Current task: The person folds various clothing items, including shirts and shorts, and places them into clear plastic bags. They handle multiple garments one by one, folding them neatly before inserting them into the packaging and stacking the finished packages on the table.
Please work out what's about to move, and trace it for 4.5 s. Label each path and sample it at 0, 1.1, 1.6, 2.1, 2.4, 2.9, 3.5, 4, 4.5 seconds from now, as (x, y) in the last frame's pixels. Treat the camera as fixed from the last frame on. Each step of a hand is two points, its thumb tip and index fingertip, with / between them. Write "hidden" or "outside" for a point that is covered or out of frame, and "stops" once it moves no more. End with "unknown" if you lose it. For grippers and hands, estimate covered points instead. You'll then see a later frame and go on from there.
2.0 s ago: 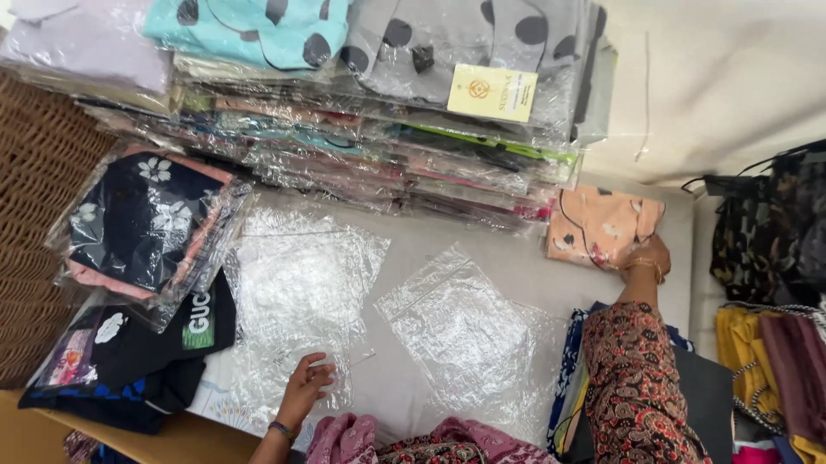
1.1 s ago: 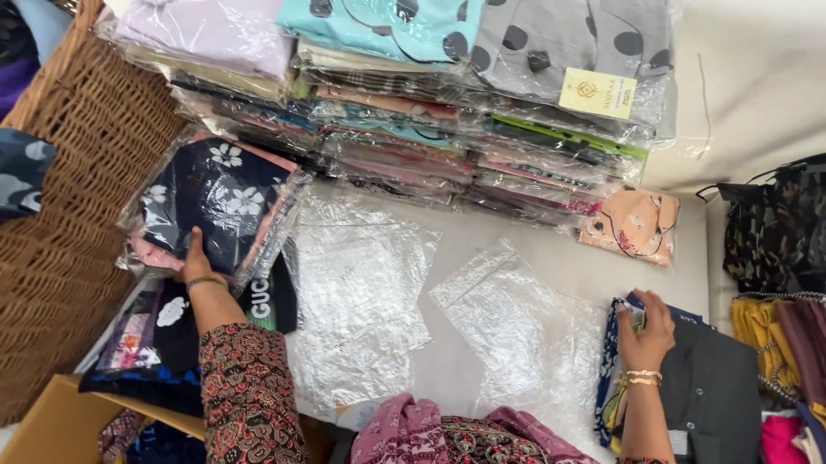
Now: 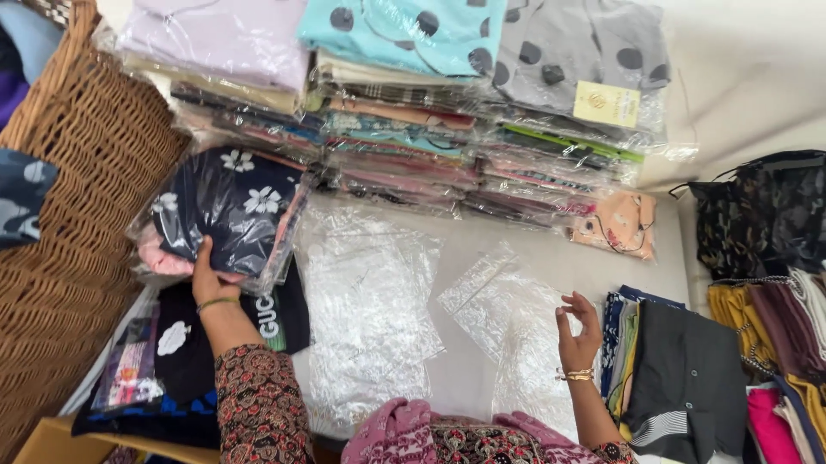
bundle of bagged navy floral and pink garments: (227, 215) (343, 313) (559, 294) (690, 200) (656, 196) (645, 190) (660, 193) (678, 210) (678, 210)
bundle of bagged light blue and white shirts: hidden (238, 216) (238, 216) (238, 216) (238, 216) (238, 216) (238, 216) (258, 179) (235, 204)
left hand: (208, 235)/(214, 233) (278, 339)/(285, 324) (526, 277)/(528, 265) (669, 182)/(634, 175) (637, 178)/(590, 165) (645, 186)/(628, 157) (483, 237)/(465, 219) (247, 209)/(239, 224) (239, 212)/(226, 220)
right hand: (559, 308)/(574, 292) (446, 256)/(405, 265) (629, 317)/(626, 288) (738, 220)/(727, 208) (697, 200)/(696, 198) (683, 187)/(697, 178) (688, 216)/(711, 198) (640, 291)/(647, 275) (610, 300)/(614, 284)

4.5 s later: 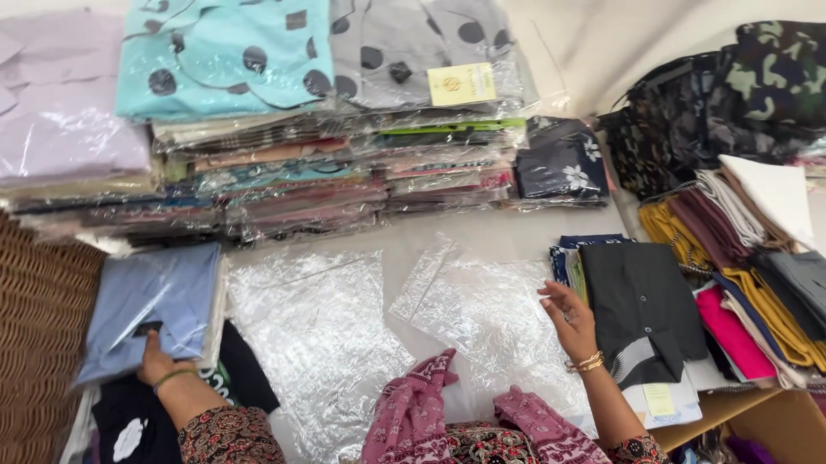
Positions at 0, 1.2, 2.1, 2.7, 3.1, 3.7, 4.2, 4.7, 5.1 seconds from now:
bundle of bagged light blue and white shirts: (155, 312) (175, 313) (408, 383) (483, 345) (491, 341) (515, 365) (518, 365) (511, 366) (494, 347)
left hand: (148, 329)/(140, 339) (145, 344)/(157, 353) (351, 408)/(345, 384) (456, 350)/(440, 326) (433, 286)/(436, 290) (456, 310)/(459, 318) (446, 320)/(447, 322) (460, 360)/(455, 330) (443, 330)/(421, 317)
right hand: (544, 303)/(545, 284) (513, 341)/(510, 321) (481, 328)/(439, 331) (524, 339)/(523, 320) (539, 307)/(557, 271) (581, 319)/(583, 306) (569, 341)/(566, 322) (558, 357)/(548, 336) (536, 328)/(532, 315)

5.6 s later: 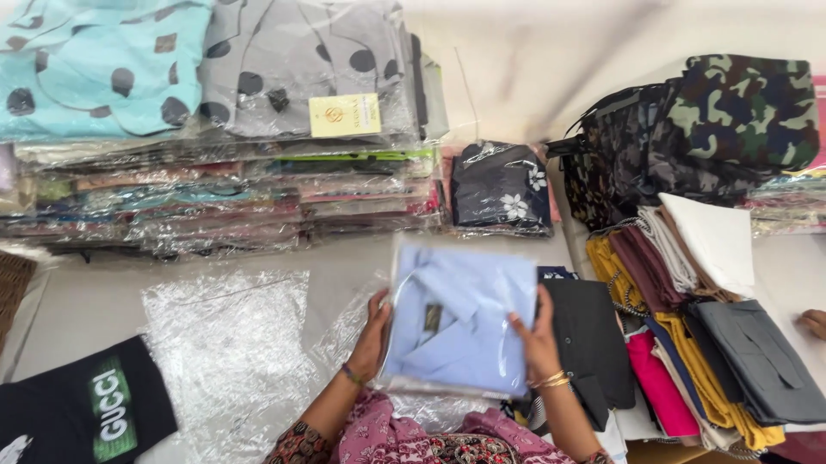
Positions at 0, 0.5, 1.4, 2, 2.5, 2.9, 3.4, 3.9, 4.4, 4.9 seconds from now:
bundle of bagged light blue and white shirts: (461, 318) (527, 229) (510, 153) (516, 146) (499, 145) (502, 164) stops
black Gucci T-shirt: (84, 406) (84, 406) (84, 406) (84, 406) (84, 406) (84, 406) (84, 406) (116, 405) (81, 419) (83, 416)
clear plastic bag with flap: (351, 335) (351, 335) (351, 335) (351, 335) (351, 335) (351, 335) (351, 335) (306, 406) (283, 389) (281, 355)
left hand: (389, 304)/(391, 293) (464, 230)/(475, 240) (453, 175)/(448, 184) (478, 166)/(458, 144) (452, 181)/(434, 165) (421, 288)/(414, 271) (141, 446)/outside (171, 392)/(171, 397) (253, 379)/(236, 368) (171, 428)/(151, 386)
right hand: (508, 315)/(536, 288) (572, 225)/(597, 203) (538, 153)/(546, 134) (554, 145)/(566, 143) (542, 167)/(547, 156) (555, 162)/(570, 153) (482, 289)/(485, 272) (375, 386)/(376, 360) (350, 381)/(331, 364) (342, 401)/(341, 356)

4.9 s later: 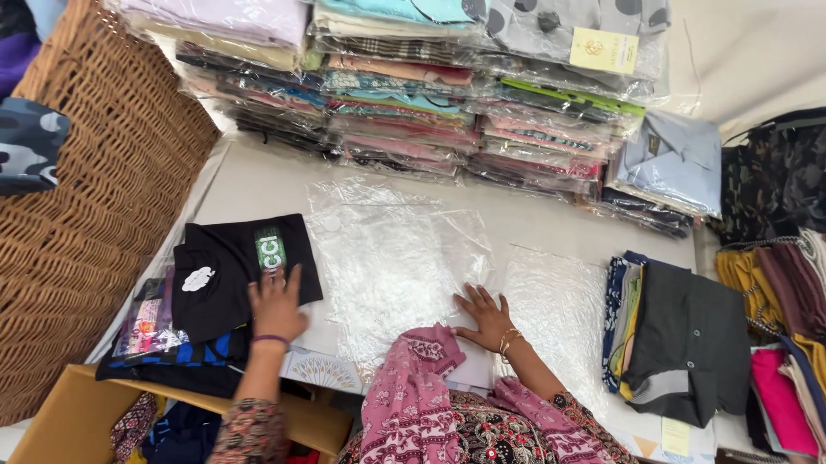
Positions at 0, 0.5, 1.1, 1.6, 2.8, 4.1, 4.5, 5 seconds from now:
black Gucci T-shirt: (245, 271) (250, 244) (394, 283) (392, 282) (396, 287) (522, 319) (523, 313) (538, 309)
clear plastic bag with flap: (419, 273) (460, 262) (460, 262) (460, 262) (460, 262) (386, 274) (394, 277) (385, 269)
clear plastic bag: hidden hidden (390, 278) (194, 238) (191, 253) stops
left hand: (300, 307)/(295, 265) (265, 262)/(263, 265) (343, 262)/(346, 255) (220, 283)/(182, 280) (360, 314)/(339, 311) (378, 281)/(375, 276) (399, 310)/(403, 306) (412, 316)/(418, 302)
right hand: (452, 334)/(455, 295) (429, 299)/(425, 276) (438, 258)/(425, 263) (438, 264)/(429, 271) (438, 305)/(453, 283) (524, 326)/(525, 318) (531, 330)/(531, 311) (542, 326)/(540, 309)

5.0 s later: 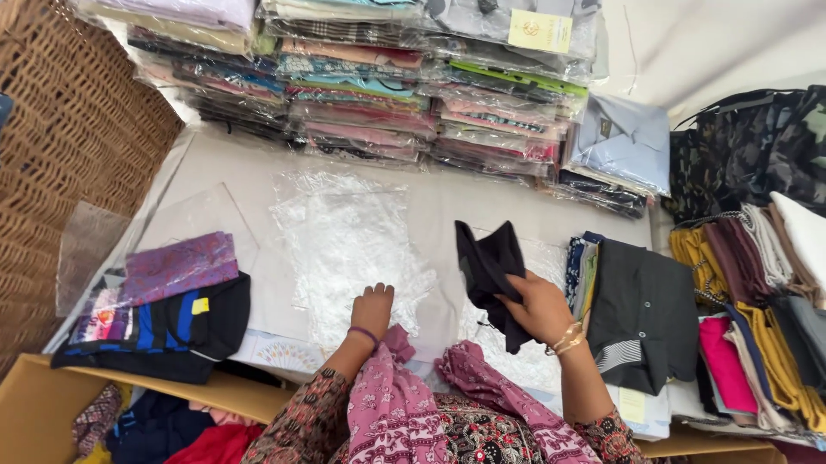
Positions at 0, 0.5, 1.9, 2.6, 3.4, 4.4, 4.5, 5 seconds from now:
black Gucci T-shirt: (493, 277) (465, 313) (451, 299) (427, 290) (405, 280) (371, 256) (368, 249) (377, 249)
clear plastic bag with flap: (355, 258) (361, 270) (368, 276) (373, 269) (364, 269) (356, 255) (357, 252) (373, 253)
left hand: (382, 302)/(388, 287) (397, 302)/(406, 283) (426, 288)/(434, 268) (402, 287)/(400, 269) (419, 300)/(411, 269) (420, 287)/(416, 281) (431, 292)/(427, 284) (430, 302)/(427, 295)
right hand: (502, 298)/(500, 282) (500, 323)/(477, 310) (461, 297)/(452, 279) (439, 281)/(431, 273) (432, 290)/(423, 278) (392, 272)/(394, 254) (386, 260)/(386, 238) (404, 268)/(389, 243)

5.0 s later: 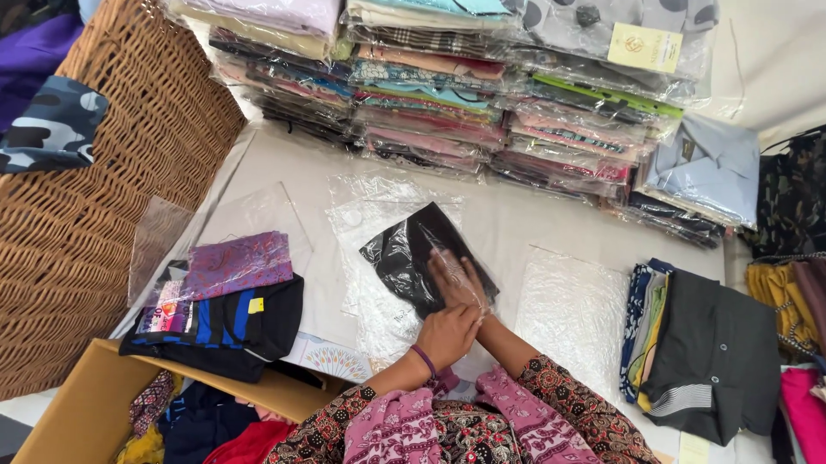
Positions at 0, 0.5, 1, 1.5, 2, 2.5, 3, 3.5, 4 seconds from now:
black Gucci T-shirt: (423, 260) (434, 271) (435, 266) (422, 259) (419, 239) (411, 244) stops
clear plastic bag with flap: (423, 267) (438, 277) (442, 273) (429, 268) (424, 251) (413, 254) stops
left hand: (478, 324)/(475, 316) (402, 276)/(383, 248) (411, 285)/(392, 242) (421, 332)/(430, 298) (405, 328)/(414, 300) (379, 301)/(389, 306) (385, 320)/(389, 311) (372, 302)/(365, 294) (358, 276)/(359, 270)
right hand: (449, 283)/(437, 256) (439, 330)/(426, 299) (449, 315)/(455, 289) (501, 325)/(497, 307) (500, 295)/(491, 282) (472, 268)/(473, 267) (473, 306)/(456, 288) (456, 287)/(462, 275) (409, 297)/(402, 283)

